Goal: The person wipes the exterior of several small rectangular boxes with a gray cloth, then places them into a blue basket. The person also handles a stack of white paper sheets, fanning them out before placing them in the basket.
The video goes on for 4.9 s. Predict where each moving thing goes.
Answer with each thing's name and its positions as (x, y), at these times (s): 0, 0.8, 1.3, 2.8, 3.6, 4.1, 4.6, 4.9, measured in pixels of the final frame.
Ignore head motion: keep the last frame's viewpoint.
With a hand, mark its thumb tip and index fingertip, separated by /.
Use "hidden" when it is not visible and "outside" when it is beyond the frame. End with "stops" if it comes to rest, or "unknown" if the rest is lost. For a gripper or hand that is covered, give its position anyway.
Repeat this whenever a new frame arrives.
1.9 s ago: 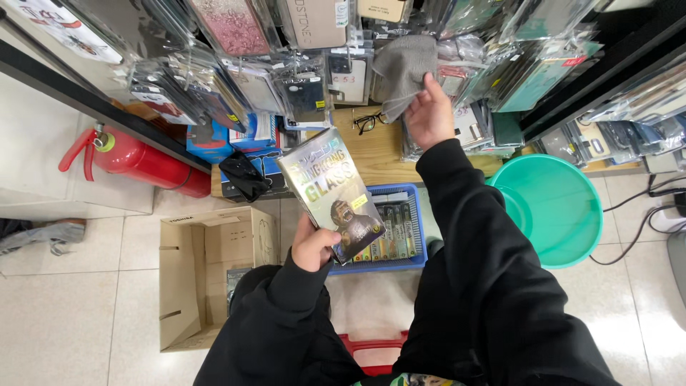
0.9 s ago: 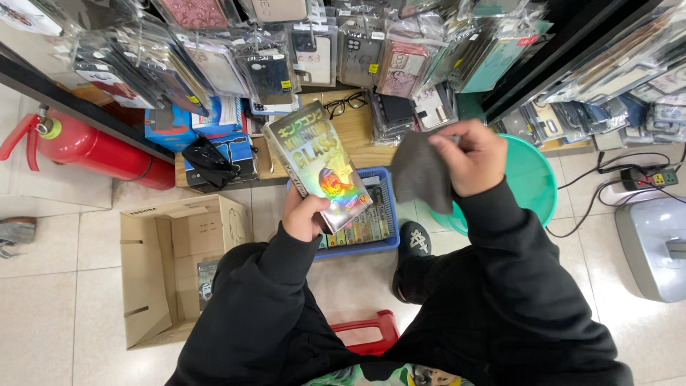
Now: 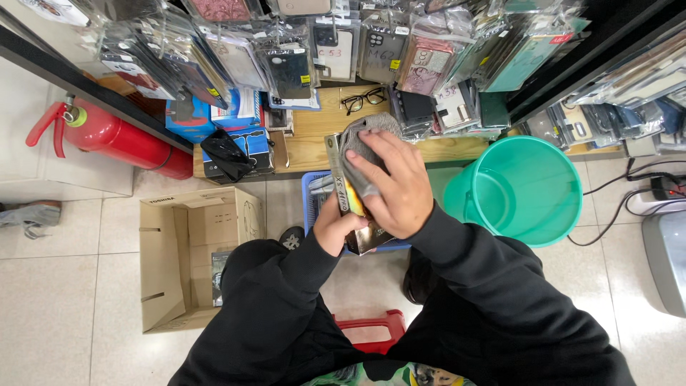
holographic screen protector box: (354, 193) (356, 183) (351, 185) (349, 181) (311, 168) (367, 215) (399, 229) (401, 233)
gray cloth: (368, 150) (441, 116) (351, 176) (355, 225) (364, 198) (380, 183) (436, 202) (441, 198)
left hand: (363, 217)/(361, 187) (359, 215)/(358, 179) (347, 209)/(359, 185) (313, 188)/(371, 191) (288, 167)/(319, 161) (359, 208)/(383, 180) (398, 250)/(400, 197) (391, 262)/(401, 201)
right hand: (368, 181)/(347, 151) (460, 110)/(470, 97) (342, 239)/(322, 187) (344, 284)/(321, 236) (371, 259)/(340, 212) (378, 222)/(380, 162) (458, 234)/(412, 191) (458, 218)/(421, 178)

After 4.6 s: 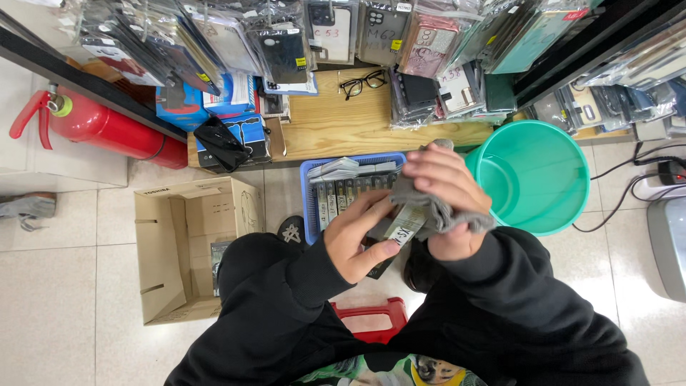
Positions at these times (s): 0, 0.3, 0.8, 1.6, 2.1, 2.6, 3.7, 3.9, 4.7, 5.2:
holographic screen protector box: (400, 225) (402, 230) (396, 234) (369, 210) (313, 164) (304, 158) (306, 163) (361, 190) (262, 147) (377, 192)
gray cloth: (439, 198) (444, 194) (437, 194) (386, 189) (343, 238) (407, 181) (369, 227) (411, 175) (373, 197) (386, 155)
left hand: (399, 248)/(400, 191) (392, 261)/(402, 196) (391, 261)/(402, 196) (358, 214)/(382, 177) (309, 177)/(338, 145) (311, 174)/(311, 135) (296, 168)/(322, 156) (350, 200)/(340, 165) (254, 161)/(230, 128) (385, 236)/(374, 168)
right hand: (463, 233)/(414, 185) (464, 217)/(423, 172) (457, 220)/(411, 178) (369, 239)/(376, 170) (329, 298)/(306, 248) (436, 148)/(418, 149) (389, 270)/(353, 215) (427, 201)/(400, 144) (398, 182)/(396, 192) (359, 214)/(363, 144)

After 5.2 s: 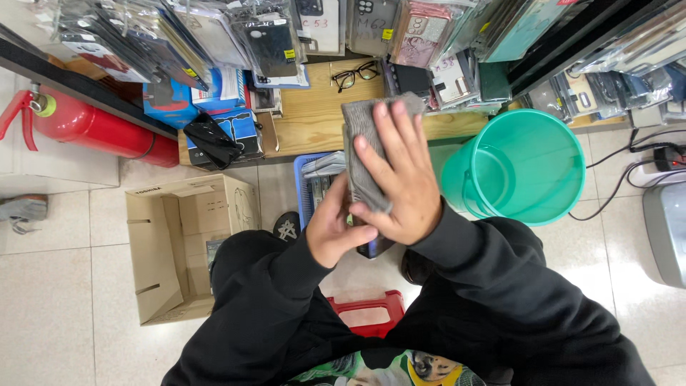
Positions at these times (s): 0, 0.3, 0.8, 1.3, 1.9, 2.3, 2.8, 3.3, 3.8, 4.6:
holographic screen protector box: (370, 188) (341, 158) (293, 150) (295, 158) (322, 151) (288, 145) (289, 152) (352, 181) (296, 151) (257, 143)
gray cloth: (377, 150) (355, 182) (334, 209) (390, 173) (343, 192) (343, 221) (354, 233) (423, 164) (341, 202) (358, 218)
left hand: (379, 232)/(367, 163) (311, 188)/(323, 149) (269, 171)/(311, 149) (337, 193)/(271, 132) (326, 194)/(304, 138) (286, 169)/(295, 146) (285, 173)/(308, 154) (343, 178)/(331, 165) (300, 161)/(310, 159) (260, 173)/(244, 142)
right hand: (352, 212)/(353, 139) (352, 246)/(332, 185) (356, 274)/(318, 232) (435, 151)/(429, 165) (348, 252)/(322, 197) (358, 284)/(321, 233) (383, 295)/(337, 244) (471, 177)/(402, 124) (350, 261)/(318, 208) (379, 215)/(340, 201)

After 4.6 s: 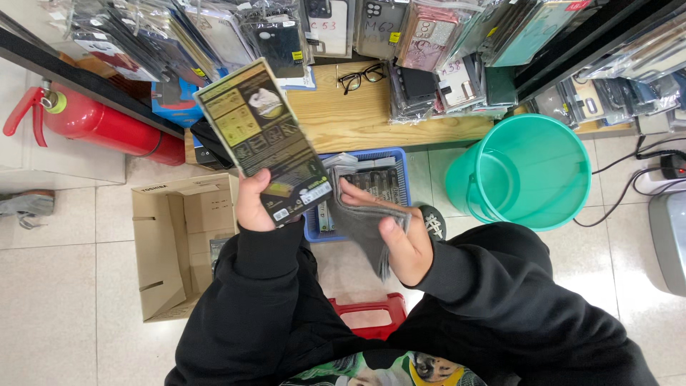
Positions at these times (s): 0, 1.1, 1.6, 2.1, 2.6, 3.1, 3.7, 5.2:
holographic screen protector box: (264, 144) (367, 190) (379, 201) (371, 210) (310, 151) (332, 169) (366, 199) (299, 160)
gray cloth: (362, 220) (366, 199) (443, 136) (392, 166) (326, 221) (406, 161) (368, 162) (333, 232)
left hand: (266, 173)/(250, 142) (339, 194)/(359, 179) (363, 201)/(386, 175) (356, 206)/(387, 198) (268, 179)/(327, 154) (327, 160)/(332, 152) (338, 191)/(365, 172) (267, 162)/(338, 153)
right hand: (384, 216)/(345, 202) (352, 227)/(343, 184) (466, 126)/(446, 132) (385, 209)/(388, 149) (320, 291)/(296, 249) (453, 144)/(440, 146) (347, 228)/(334, 167) (328, 300)/(302, 249)

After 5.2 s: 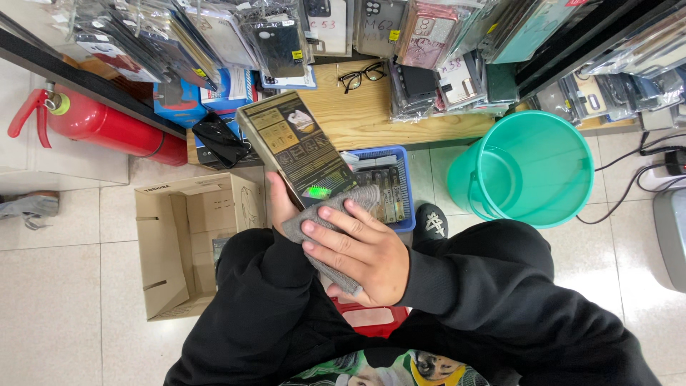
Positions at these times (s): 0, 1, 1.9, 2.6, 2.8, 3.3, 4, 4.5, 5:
holographic screen protector box: (298, 159) (282, 152) (319, 218) (314, 208) (329, 187) (350, 186) (352, 191) (341, 166) (258, 151)
gray cloth: (332, 231) (385, 191) (401, 186) (398, 171) (432, 150) (397, 186) (413, 148) (350, 193) (353, 220)
left hand: (266, 161)/(337, 152) (337, 194)/(301, 150) (359, 210)/(332, 166) (359, 202)/(344, 187) (364, 196)/(356, 191) (380, 213)/(362, 179) (340, 197)/(343, 174) (304, 179)/(333, 162) (220, 148)/(246, 117)
right hand: (327, 298)/(302, 247) (417, 161)/(390, 163) (447, 151)/(393, 136) (415, 146)/(398, 155) (477, 174)/(467, 156) (398, 165)/(369, 155) (424, 201)/(397, 128) (329, 263)/(308, 207) (364, 210)/(327, 203)

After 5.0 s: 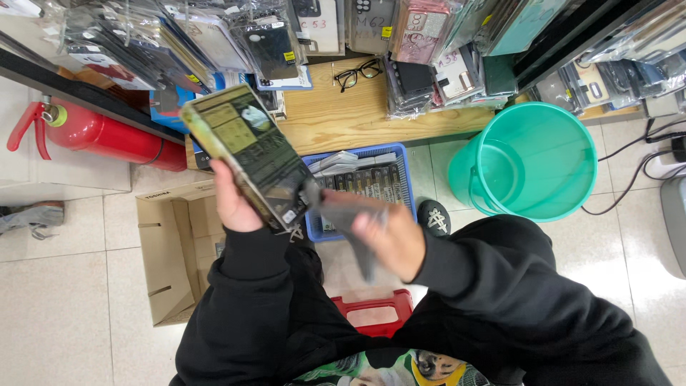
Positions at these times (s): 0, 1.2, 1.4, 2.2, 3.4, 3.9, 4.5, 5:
holographic screen protector box: (252, 157) (289, 175) (204, 173) (161, 273) (177, 265) (174, 263) (175, 273) (175, 273)
gray cloth: (348, 223) (335, 247) (337, 264) (416, 205) (424, 224) (392, 225) (406, 216) (393, 214)
open cardboard box: (197, 251) (197, 251) (197, 251) (197, 251) (197, 251) (197, 251) (95, 241) (79, 281)
left hand: (212, 155)/(238, 123) (275, 159)/(287, 139) (178, 166)/(194, 151) (185, 284)/(171, 275) (219, 267)/(193, 267) (230, 275)/(205, 261) (246, 269)/(238, 269) (246, 258)/(225, 237)
right hand: (357, 213)/(322, 206) (364, 319)/(319, 270) (368, 284)/(327, 260) (430, 192)/(432, 196) (441, 218)/(455, 220) (404, 219)/(408, 210) (421, 212)/(444, 227) (415, 200)/(436, 227)

